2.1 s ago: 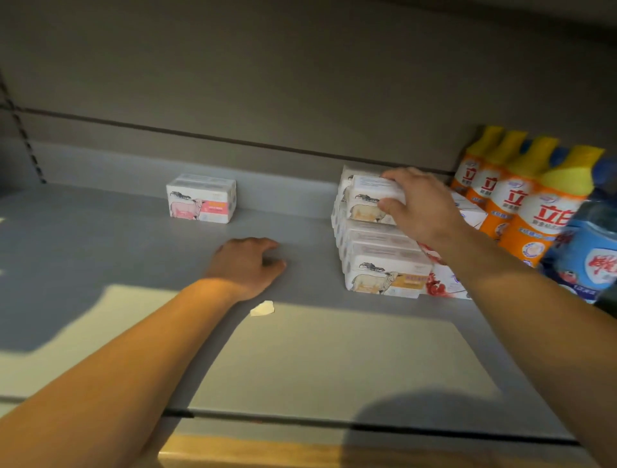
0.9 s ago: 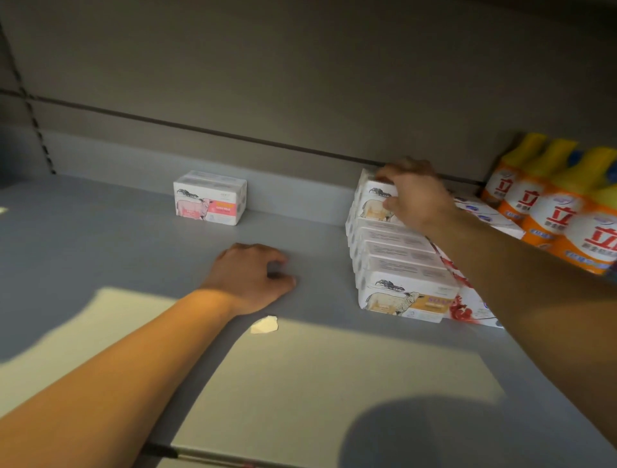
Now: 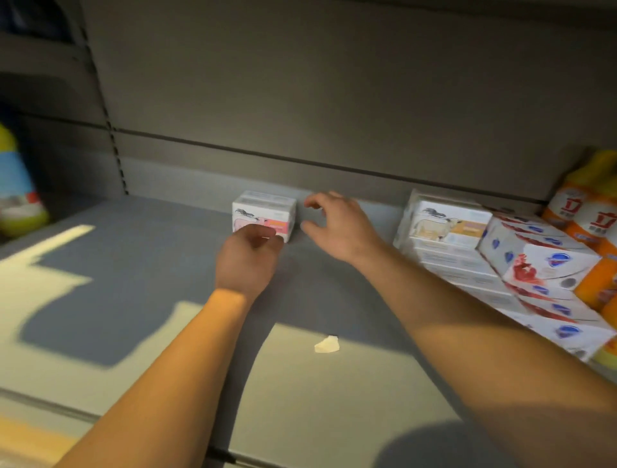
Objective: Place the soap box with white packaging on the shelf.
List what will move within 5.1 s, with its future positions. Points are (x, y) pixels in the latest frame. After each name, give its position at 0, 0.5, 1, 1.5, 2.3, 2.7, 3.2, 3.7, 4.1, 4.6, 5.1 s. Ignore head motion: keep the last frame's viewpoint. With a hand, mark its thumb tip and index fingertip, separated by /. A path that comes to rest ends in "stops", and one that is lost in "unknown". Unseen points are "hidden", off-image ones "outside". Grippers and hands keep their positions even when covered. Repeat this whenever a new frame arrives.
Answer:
white soap box with pink label: (262, 218) (262, 221) (364, 245) (376, 259) (396, 261) (407, 252) (405, 251) (396, 258) (390, 249) (397, 255) (454, 237)
left hand: (279, 240)/(278, 237) (239, 226)/(245, 226) (342, 233)/(345, 226) (346, 241)/(356, 243) (354, 237)/(366, 242) (375, 264)/(376, 256) (369, 253)/(370, 242) (357, 251)/(362, 236) (359, 244)/(362, 223) (361, 259)/(366, 234) (354, 275)/(357, 255)
right hand: (304, 223)/(305, 205) (273, 232)/(281, 211) (392, 230)/(389, 213) (400, 297)/(406, 231) (421, 270)/(433, 212) (447, 241)/(432, 248) (439, 240)/(426, 249) (402, 282)/(432, 215) (460, 226)/(405, 247) (413, 289)/(417, 225) (455, 244)/(465, 206)

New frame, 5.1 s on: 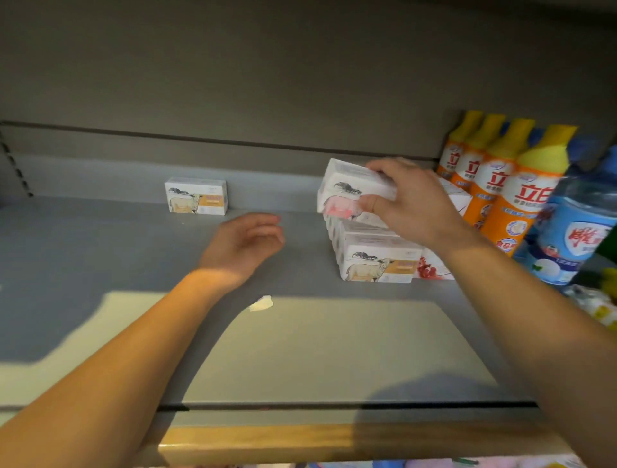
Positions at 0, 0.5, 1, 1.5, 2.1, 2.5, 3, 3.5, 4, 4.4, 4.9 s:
white soap box with pink label: (355, 193) (362, 192) (359, 192) (363, 192) (374, 184) stops
white soap box with orange label: (197, 197) (197, 197) (197, 197) (197, 197) (197, 197) (197, 197) (210, 205) (328, 216) (337, 220) (352, 204) (346, 206)
left hand: (279, 239)/(280, 222) (282, 264)/(275, 245) (280, 261)/(276, 244) (280, 262)/(277, 251) (255, 232)/(255, 224) (187, 212)/(188, 215) (190, 207)/(185, 209) (304, 212)/(301, 198) (314, 207)/(315, 211) (324, 202)/(323, 199) (316, 208)/(328, 212)
right hand: (357, 199)/(364, 166) (362, 191)/(366, 166) (362, 190)/(361, 167) (370, 190)/(368, 167) (306, 185)/(311, 160) (218, 201)/(226, 172) (224, 202)/(229, 188) (354, 192)/(357, 188) (354, 239)/(360, 182) (376, 206)/(375, 196) (386, 201)/(376, 223)

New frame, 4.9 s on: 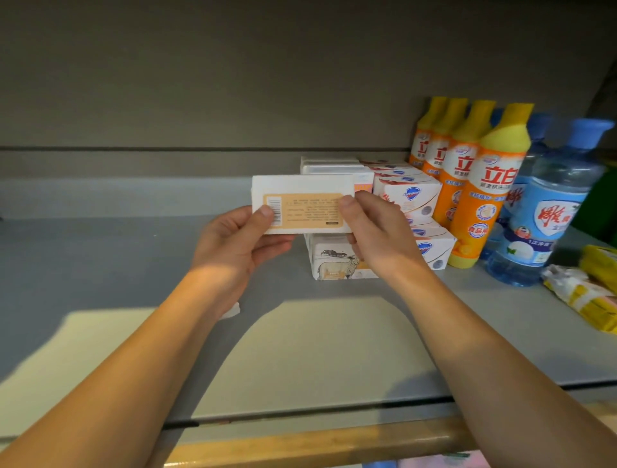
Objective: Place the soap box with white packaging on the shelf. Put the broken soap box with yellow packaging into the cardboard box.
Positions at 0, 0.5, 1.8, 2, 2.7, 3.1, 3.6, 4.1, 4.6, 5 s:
white soap box with orange label: (303, 204) (299, 210) (331, 188) (342, 183) (335, 197) (335, 197) (342, 200) stops
torn yellow soap box: (602, 263) (602, 263) (602, 263) (602, 263) (602, 263) (602, 263) (602, 263) outside outside (568, 291)
left hand: (270, 208)/(286, 211) (252, 195)/(272, 213) (262, 214)/(264, 210) (272, 247)/(267, 234) (284, 268)/(271, 252) (283, 268)/(271, 254) (300, 242)/(309, 235) (533, 301)/(556, 300) (577, 299)/(579, 303) (606, 302)/(596, 286)
right hand: (342, 195)/(341, 219) (318, 228)/(322, 178) (333, 195)/(337, 160) (343, 185)/(346, 154) (331, 203)/(335, 165) (330, 200)/(335, 162) (365, 253)/(372, 217) outside outside outside

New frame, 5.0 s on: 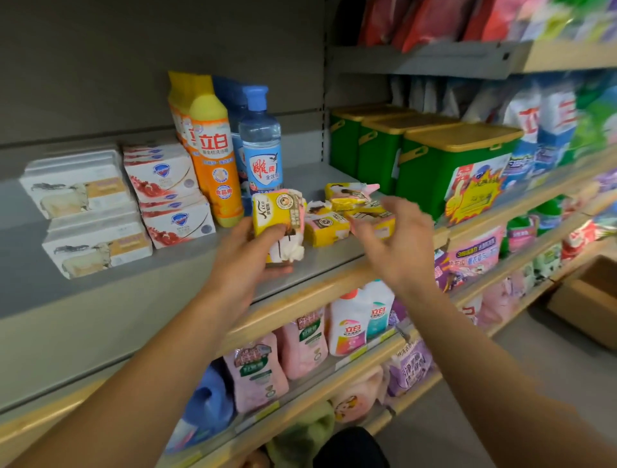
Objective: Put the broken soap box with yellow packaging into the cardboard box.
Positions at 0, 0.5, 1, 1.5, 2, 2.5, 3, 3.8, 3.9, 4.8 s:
torn yellow soap box: (279, 225) (281, 235) (214, 379) outside outside (578, 381) outside outside outside outside
yellow soap box with pink edge: (372, 222) (376, 205) (318, 393) outside outside outside outside outside outside outside
left hand: (281, 227)/(280, 217) (289, 239)/(284, 222) (193, 426)/(204, 411) outside (337, 446)/(338, 428) outside outside outside outside outside
right hand: (359, 220)/(379, 199) (371, 215)/(397, 195) (333, 371)/(318, 358) outside (449, 464)/(451, 451) outside outside outside outside outside

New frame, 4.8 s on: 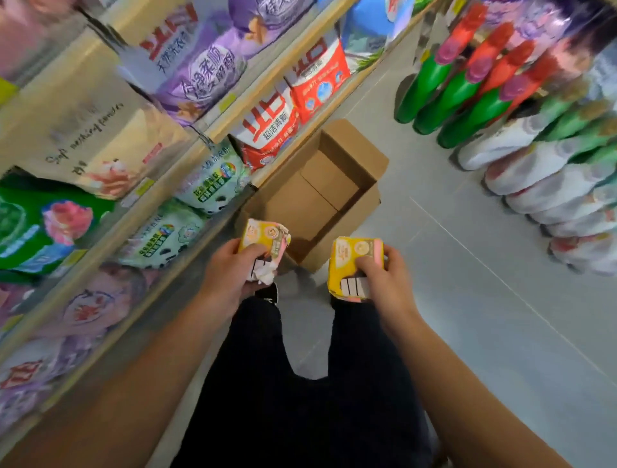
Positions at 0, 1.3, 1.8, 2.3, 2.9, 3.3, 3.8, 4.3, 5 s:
torn yellow soap box: (264, 249) (298, 208) stops
yellow soap box with pink edge: (356, 268) (313, 195) stops
left hand: (263, 247)/(266, 243) (300, 214)/(296, 213) (249, 253)/(252, 252) (184, 429)/(191, 410) outside outside outside outside outside
right hand: (359, 257)/(370, 246) (313, 198)/(320, 192) (282, 247)/(298, 239) (236, 414)/(247, 388) outside outside outside outside outside

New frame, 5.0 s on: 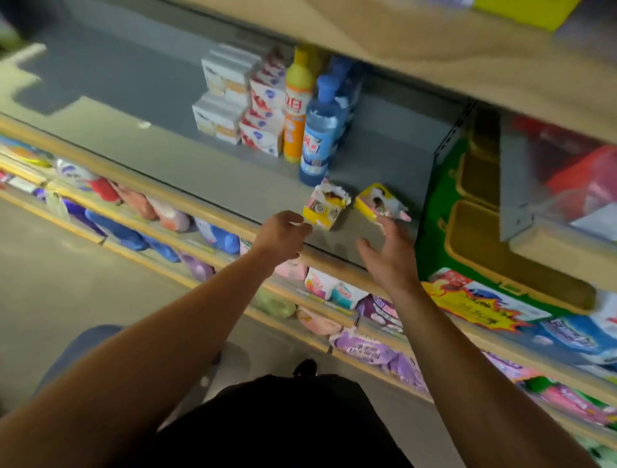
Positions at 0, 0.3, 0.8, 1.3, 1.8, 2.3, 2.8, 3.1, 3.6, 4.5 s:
yellow soap box with torn white end: (326, 205) (326, 205) (329, 209) (292, 225) (321, 382) outside outside outside outside outside
yellow soap box with torn pink flap: (382, 205) (372, 202) (363, 231) (359, 254) outside outside outside outside outside outside
left hand: (310, 228)/(305, 224) (318, 201)/(302, 196) (334, 222)/(312, 207) (291, 225)/(290, 219) (322, 382)/(325, 366) outside outside outside outside outside
right hand: (359, 241)/(377, 220) (359, 217)/(376, 190) (350, 225)/(385, 221) (353, 237)/(363, 240) outside outside outside outside outside outside

